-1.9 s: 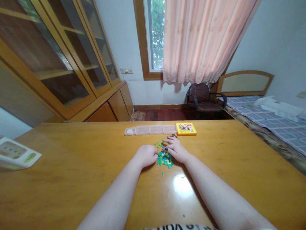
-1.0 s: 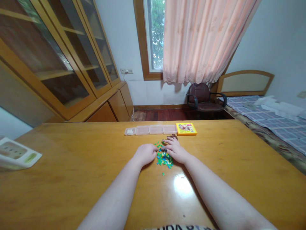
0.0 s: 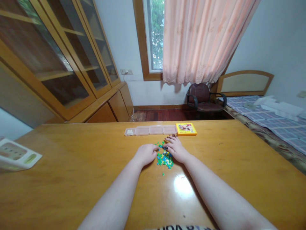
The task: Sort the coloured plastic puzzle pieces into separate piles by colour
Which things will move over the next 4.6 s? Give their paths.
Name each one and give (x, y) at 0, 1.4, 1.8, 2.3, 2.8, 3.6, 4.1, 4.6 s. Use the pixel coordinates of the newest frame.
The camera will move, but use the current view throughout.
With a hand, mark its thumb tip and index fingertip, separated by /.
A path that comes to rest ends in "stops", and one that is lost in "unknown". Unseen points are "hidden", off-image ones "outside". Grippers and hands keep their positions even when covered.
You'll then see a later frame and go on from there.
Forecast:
left hand: (155, 152)/(159, 150) (156, 152)/(161, 148) (157, 155)/(164, 151) (157, 154)/(160, 155) (154, 156)/(159, 156) (155, 156)/(160, 155) stops
right hand: (166, 148)/(163, 147) (167, 146)/(164, 146) (167, 146)/(165, 148) (167, 148)/(164, 150) (166, 148)/(163, 149) (165, 151)/(162, 153) (165, 150)/(162, 150) (166, 149)/(164, 153)

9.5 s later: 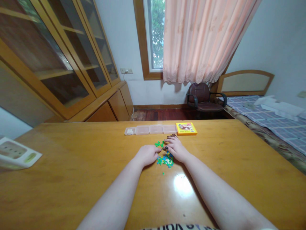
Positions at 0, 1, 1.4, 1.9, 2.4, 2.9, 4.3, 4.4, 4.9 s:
left hand: (157, 154)/(162, 153) (153, 147)/(156, 143) (154, 149)/(157, 148) (156, 151)/(160, 149) (160, 156)/(167, 155) stops
right hand: (166, 147)/(164, 149) (166, 147)/(163, 148) (164, 151)/(161, 149) (167, 144)/(167, 149) (167, 146)/(167, 152) (169, 143)/(168, 149) (170, 143)/(172, 152) (170, 142)/(173, 152) (169, 145)/(170, 153)

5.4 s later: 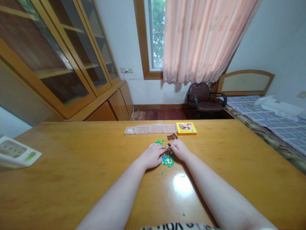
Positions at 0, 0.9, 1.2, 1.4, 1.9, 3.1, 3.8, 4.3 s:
left hand: (162, 157)/(170, 152) (162, 156)/(168, 153) (159, 152)/(163, 150) (161, 154)/(166, 153) (160, 155)/(165, 156) (159, 154)/(163, 155) (167, 183)/(179, 171) (169, 179)/(177, 165)
right hand: (169, 144)/(170, 152) (169, 143)/(169, 150) (169, 144)/(170, 154) (167, 146)/(169, 155) (167, 146)/(167, 153) (168, 145)/(166, 152) (174, 139)/(171, 145) (174, 140)/(171, 146)

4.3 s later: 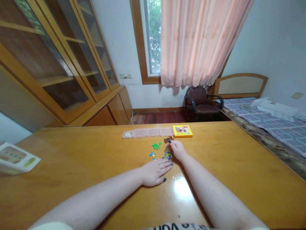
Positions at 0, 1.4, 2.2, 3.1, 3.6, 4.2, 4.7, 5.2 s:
mixed coloured plastic puzzle pieces: (165, 157) (162, 162) (157, 156) stops
left hand: (165, 182)/(173, 168) (166, 173)/(161, 151) (154, 147)/(152, 139) (149, 153)/(156, 151) stops
right hand: (170, 143)/(167, 149) (169, 143)/(167, 149) (164, 148)/(162, 153) (165, 146)/(164, 152) (163, 148)/(162, 150) (161, 152)/(160, 152) stops

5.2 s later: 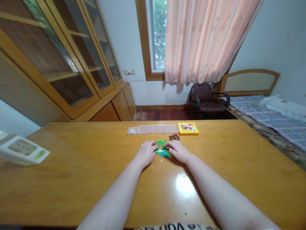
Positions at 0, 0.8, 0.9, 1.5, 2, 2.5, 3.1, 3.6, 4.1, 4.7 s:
left hand: (155, 151)/(160, 148) (152, 149)/(155, 147) (151, 148)/(154, 147) (151, 149)/(155, 149) (153, 150)/(156, 151) (153, 150)/(158, 146) (154, 150)/(159, 148) (152, 149)/(158, 146) (155, 152)/(160, 148) (154, 152)/(158, 154)

